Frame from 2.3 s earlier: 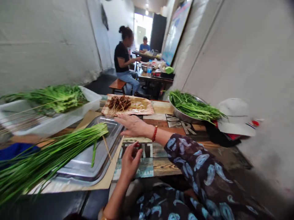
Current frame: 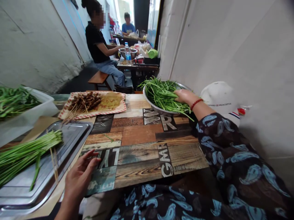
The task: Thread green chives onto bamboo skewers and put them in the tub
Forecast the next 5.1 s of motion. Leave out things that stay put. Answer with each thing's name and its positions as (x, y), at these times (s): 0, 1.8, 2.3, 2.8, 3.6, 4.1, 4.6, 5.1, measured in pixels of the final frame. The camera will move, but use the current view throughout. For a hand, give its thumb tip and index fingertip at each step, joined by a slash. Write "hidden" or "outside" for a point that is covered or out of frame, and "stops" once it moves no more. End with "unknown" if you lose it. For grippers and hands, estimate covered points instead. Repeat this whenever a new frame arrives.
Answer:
skewer of long green chives: (28, 153) (28, 153) (28, 153) (28, 153) (28, 153) (28, 153) (28, 153) outside
loose chive stalk: (177, 96) (173, 74) hidden hidden hidden hidden hidden hidden
left hand: (98, 157)/(95, 150) (98, 158)/(96, 151) (98, 165)/(98, 157) (97, 164)/(98, 157) (97, 159)/(96, 152) (98, 166)/(98, 159) (51, 180)/(46, 165) (49, 178)/(37, 166)
right hand: (176, 99)/(175, 95) (189, 81)/(186, 77) unknown

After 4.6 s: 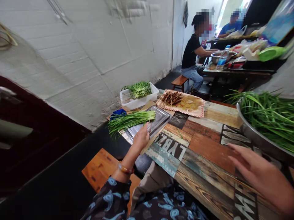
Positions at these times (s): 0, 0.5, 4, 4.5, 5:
skewer of long green chives: (132, 120) (131, 120) (175, 147) (179, 144) (171, 142)
skewer of long green chives: hidden hidden (180, 151) (177, 148) (169, 144)
left hand: (148, 133)/(148, 124) (149, 132)/(146, 122) (116, 131)/(113, 129) (174, 140)/(173, 122) (208, 156)/(215, 137)

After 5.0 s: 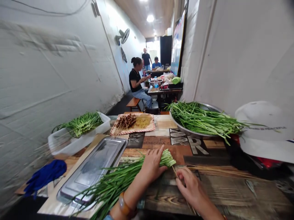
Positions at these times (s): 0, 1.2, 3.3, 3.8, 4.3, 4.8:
skewer of long green chives: (136, 170) (147, 164) (86, 177) stops
skewer of long green chives: (136, 175) (150, 169) (124, 183) stops
skewer of shorter green chives: hidden hidden (79, 128) (72, 126) (66, 130) (139, 151)
left hand: (167, 165)/(165, 145) (161, 149)/(158, 134) (71, 138)/(74, 138) (55, 131)/(60, 132) (37, 156)/(50, 152) (141, 178)/(145, 176)
right hand: (180, 176)/(177, 176) (174, 168)/(173, 166) unknown

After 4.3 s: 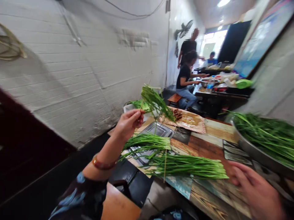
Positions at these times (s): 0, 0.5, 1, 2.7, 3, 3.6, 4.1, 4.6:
skewer of long green chives: (191, 166) (191, 166) (191, 166) (208, 155) (205, 163) (188, 157) (206, 151) (209, 176)
skewer of shorter green chives: (156, 103) (206, 143) (196, 160) hidden (228, 196) (228, 200) (234, 208) (229, 208)
left hand: (142, 114)/(144, 114) (206, 168)/(208, 169) (195, 165)/(193, 136) (210, 149)/(208, 143) (208, 153)/(205, 143) (221, 173)/(221, 156) (215, 145)/(214, 137) (216, 172)/(214, 155)
right hand: (226, 166)/(223, 162) (204, 157)/(199, 155) (223, 188)/(208, 186) unknown

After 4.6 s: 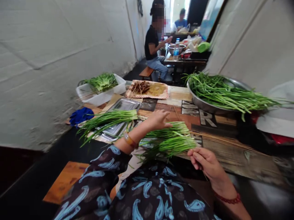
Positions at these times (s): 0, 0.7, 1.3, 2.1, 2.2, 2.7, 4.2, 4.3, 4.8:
skewer of long green chives: (165, 131) (161, 115) (109, 75) (66, 94) (105, 103) (93, 97) (91, 139) (87, 146) (55, 138)
skewer of shorter green chives: (174, 145) (175, 151) (173, 149) (173, 144) (174, 144) (172, 142) (150, 141) stops
left hand: (170, 126)/(169, 115) (166, 114)/(172, 114) (115, 63)/(112, 61) (74, 94)/(80, 92) (116, 103)/(118, 101) (101, 95)/(100, 92) (92, 136)/(103, 131) (94, 143)/(105, 140) (81, 149)/(69, 122)
right hand: (191, 152)/(187, 155) (196, 157)/(189, 161) (192, 157)/(187, 158) (183, 140)/(182, 143) (183, 139)/(182, 142) (182, 138)/(180, 139) (117, 133)/(117, 136) (112, 142)/(113, 146) (81, 150)/(79, 154)

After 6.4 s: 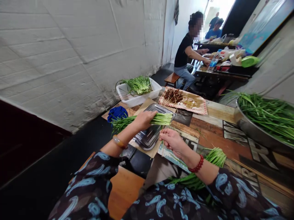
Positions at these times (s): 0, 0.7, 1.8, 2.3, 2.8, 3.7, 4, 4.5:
skewer of long green chives: (143, 121) (134, 117) (130, 118) (130, 112) (131, 114) (132, 117) (136, 122) (136, 117)
skewer of long green chives: (146, 119) (136, 116) (132, 117) (132, 110) (133, 112) (134, 115) (138, 121) (138, 115)
rectangular metal tray: (153, 126) (153, 126) (151, 125) (149, 127) (165, 135) hidden hidden hidden
brown envelope with striped border: (151, 131) (151, 131) (151, 131) (143, 141) (181, 128) (142, 135) (145, 136) (147, 128)
left hand: (151, 120)/(156, 111) (141, 121)/(149, 111) (140, 121)/(144, 110) (133, 115)/(132, 101) unknown
right hand: (158, 134)/(160, 134) (168, 131)/(169, 129) (166, 120)/(166, 124) (156, 119)/(156, 116) (160, 119)/(166, 124) (157, 137)/(155, 137) (165, 135)/(164, 131) (158, 126)/(158, 124)

